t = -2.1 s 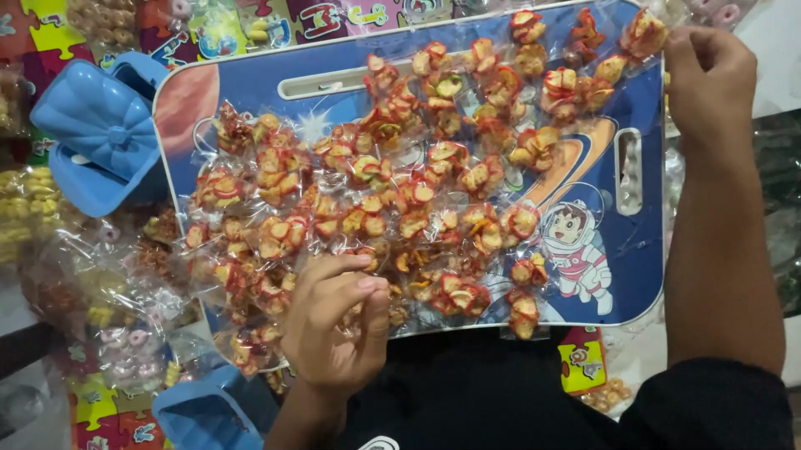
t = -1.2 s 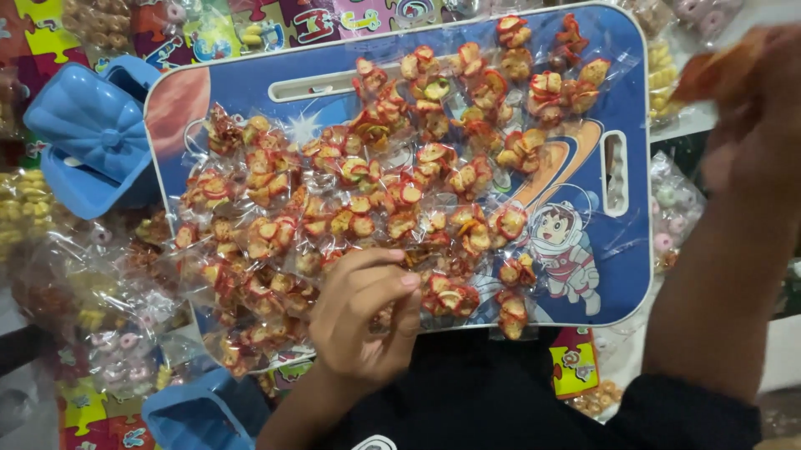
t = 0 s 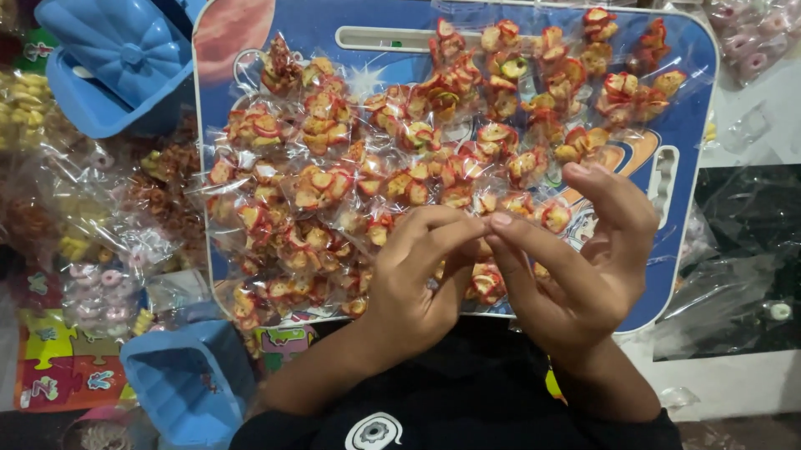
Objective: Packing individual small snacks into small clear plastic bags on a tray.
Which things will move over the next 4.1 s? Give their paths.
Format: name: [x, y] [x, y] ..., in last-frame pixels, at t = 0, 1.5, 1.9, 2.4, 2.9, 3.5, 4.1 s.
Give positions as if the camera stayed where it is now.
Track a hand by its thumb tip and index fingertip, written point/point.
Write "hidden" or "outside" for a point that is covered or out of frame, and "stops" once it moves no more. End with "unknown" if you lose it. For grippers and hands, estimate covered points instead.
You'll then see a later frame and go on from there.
small clear bag of red-edged crackers: [482, 247] [462, 255] [465, 255] [459, 254] [429, 259] [427, 230] [473, 236]
small clear bag of brownish crackers: hidden [642, 291] [642, 291] [683, 282] hidden hidden hidden
left hand: [476, 263]/[486, 223] [447, 238]/[452, 210] [452, 236]/[458, 214] [444, 237]/[450, 213] [409, 243]/[413, 224] [404, 222]/[400, 202] [449, 241]/[443, 225]
right hand: [491, 225]/[500, 219] [703, 197]/[769, 153] [613, 289]/[669, 259] [673, 280]/[721, 270] [442, 61]/[473, 2] [537, 180]/[518, 160] [494, 234]/[504, 197]

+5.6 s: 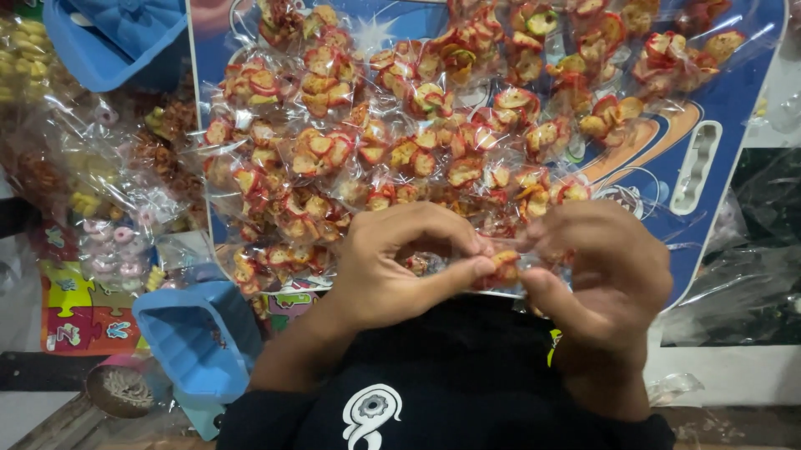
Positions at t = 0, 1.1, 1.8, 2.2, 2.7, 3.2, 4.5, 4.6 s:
small clear bag of red-edged crackers: [501, 265] [446, 189] [474, 171] stops
small clear bag of red-edged crackers: [611, 121] [611, 121] [611, 121] [611, 121] [611, 121] [630, 123] [532, 254] [532, 256]
left hand: [486, 269]/[476, 253] [454, 249]/[463, 238] [511, 303]/[517, 279] [518, 300]/[535, 281] [511, 293]/[528, 282] [531, 305]/[508, 296] [527, 248]/[540, 223] [523, 253]/[540, 227]
right hand: [526, 274]/[544, 251] [470, 180]/[462, 151] [421, 335]/[400, 303] [432, 351]/[408, 295] [651, 172]/[645, 182] [673, 119]/[682, 115] [536, 230]/[553, 223] [540, 232]/[549, 223]

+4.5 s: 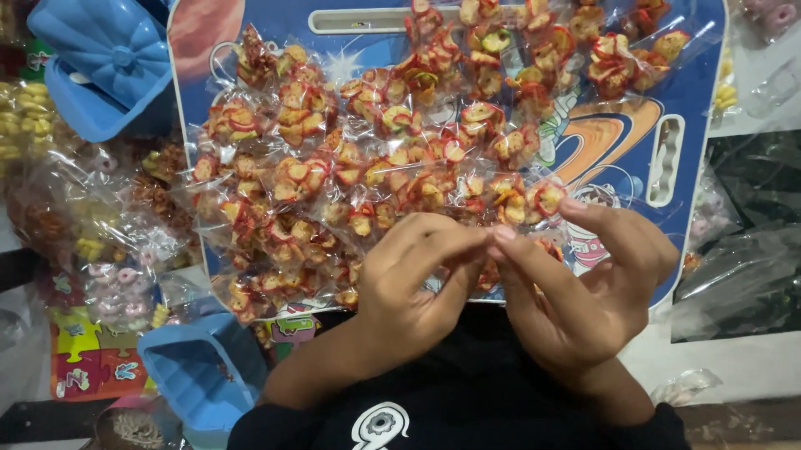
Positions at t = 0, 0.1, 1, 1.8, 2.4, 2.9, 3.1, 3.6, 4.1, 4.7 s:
small clear bag of red-edged crackers: [491, 260] [491, 261] [486, 249] [488, 253] [493, 254] [492, 250] [493, 255] [492, 262] [500, 270] [496, 286]
thin clear plastic seal strip: hidden hidden [709, 206] [668, 191] [621, 262] [574, 331] [579, 335] [581, 335] [600, 336] [595, 365]
left hand: [483, 255]/[488, 231] [480, 260]/[488, 234] [473, 245]/[471, 226] [466, 240]/[463, 225] [467, 238]/[465, 220] [469, 239]/[464, 222] [463, 243]/[458, 226] [459, 244]/[456, 226] [454, 263]/[468, 239] [450, 280]/[463, 263]
right hand: [494, 237]/[503, 229] [498, 239]/[499, 230] [771, 189]/[768, 185] [725, 169]/[683, 181] [635, 240]/[640, 263] [524, 243]/[527, 221] [531, 245]/[532, 228] [526, 248]/[534, 225] [542, 258]/[552, 237] [559, 292]/[532, 265]

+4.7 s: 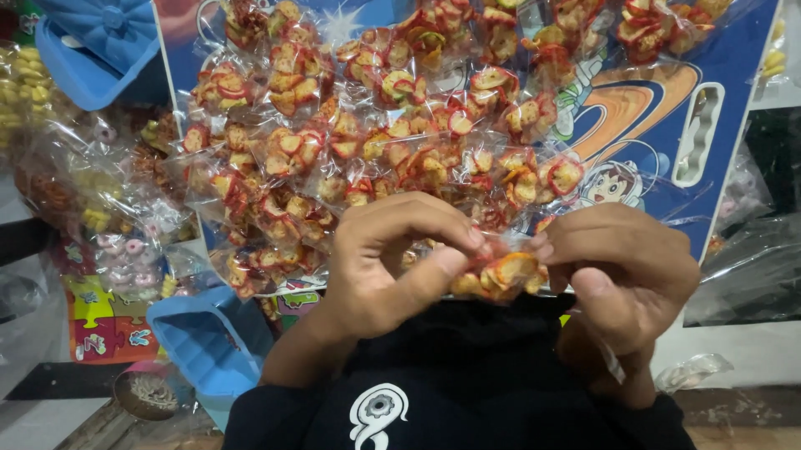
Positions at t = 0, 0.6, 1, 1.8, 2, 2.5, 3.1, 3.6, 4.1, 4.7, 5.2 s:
small clear bag of red-edged crackers: [506, 271] [491, 258] [429, 159] [447, 152] [447, 152] [447, 152] hidden hidden hidden hidden hidden
small clear bag of red-edged crackers: [701, 18] [701, 18] [701, 18] [701, 18] [701, 18] outside [595, 198] [499, 217] [481, 238] [480, 240] [482, 247]
thin clear plastic seal strip: [612, 363] [557, 312] [649, 226] [797, 87] outside outside [655, 230] hidden hidden hidden [575, 234]
left hand: [454, 266]/[470, 248] [476, 275]/[471, 262] [302, 231]/[279, 209] [344, 238]/[334, 231] [348, 235]/[339, 229] [379, 232]/[371, 222] [554, 265]/[534, 189] [484, 235]/[482, 199] [476, 254]/[478, 223] [480, 249]/[484, 218] [477, 247]/[484, 223]
right hand: [577, 281]/[548, 250] [504, 275]/[508, 254] [454, 197]/[456, 173] [756, 94]/[784, 78] [787, 5]/outside outside [628, 173]/[644, 194] [506, 238]/[512, 223] [487, 242]/[501, 224] [490, 236]/[490, 219] [554, 199]/[563, 210]

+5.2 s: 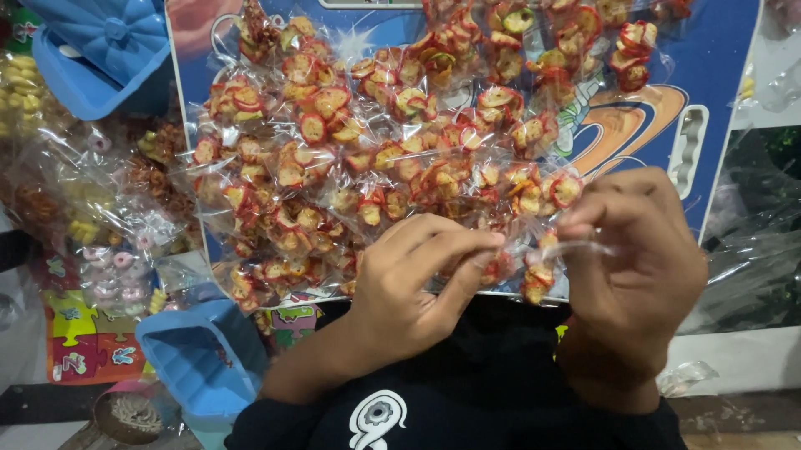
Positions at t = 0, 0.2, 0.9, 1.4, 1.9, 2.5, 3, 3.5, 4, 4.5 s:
small clear bag of red-edged crackers: [501, 261] [500, 260] [501, 258] [498, 261] [485, 253] [487, 246] [500, 246] [491, 240] [491, 254] [502, 266]
thin clear plastic seal strip: [578, 249] [552, 272] [535, 253] hidden hidden hidden hidden hidden hidden hidden
left hand: [487, 260]/[494, 238] [491, 260]/[497, 230] [493, 266]/[501, 236] [473, 257]/[483, 238] [466, 240]/[458, 224] [471, 235]/[465, 220] [495, 249]/[479, 242] [491, 252]/[477, 224] [466, 253]/[471, 234] [484, 315]/[479, 263]
right hand: [558, 216]/[567, 226] [491, 253]/[506, 235] [504, 229]/[515, 225] [635, 197]/[637, 199] [573, 250]/[570, 182] [694, 178]/[717, 136] [599, 186]/[602, 155] [510, 241]/[510, 224] [524, 253]/[534, 226] [564, 291]/[547, 265]

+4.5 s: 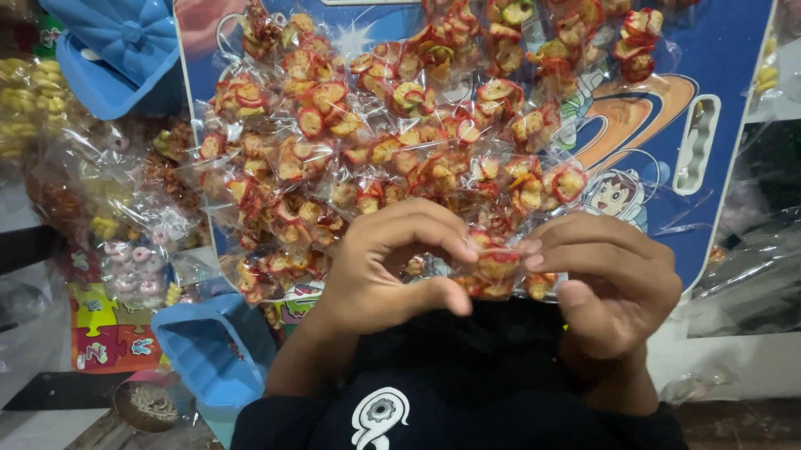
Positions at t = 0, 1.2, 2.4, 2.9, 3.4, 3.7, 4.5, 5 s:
small clear bag of red-edged crackers: [497, 264] [408, 252] [351, 195] stops
small clear bag of red-edged crackers: [637, 45] [637, 45] [689, 92] [527, 221] [510, 243] [517, 247] [518, 262] [506, 272]
left hand: [470, 311]/[467, 259] [412, 294]/[414, 283] [521, 283]/[534, 277] [504, 260]/[505, 207] [478, 245]/[488, 229] [498, 246]/[502, 230] [509, 268]/[519, 248] [485, 267]/[491, 254]
right hand: [556, 288]/[539, 263] [438, 282]/[429, 275] [685, 118]/[708, 113] [567, 244]/[572, 222] [661, 220]/[660, 229] [512, 250]/[524, 252] [519, 250]/[530, 255] [700, 196]/[701, 188]

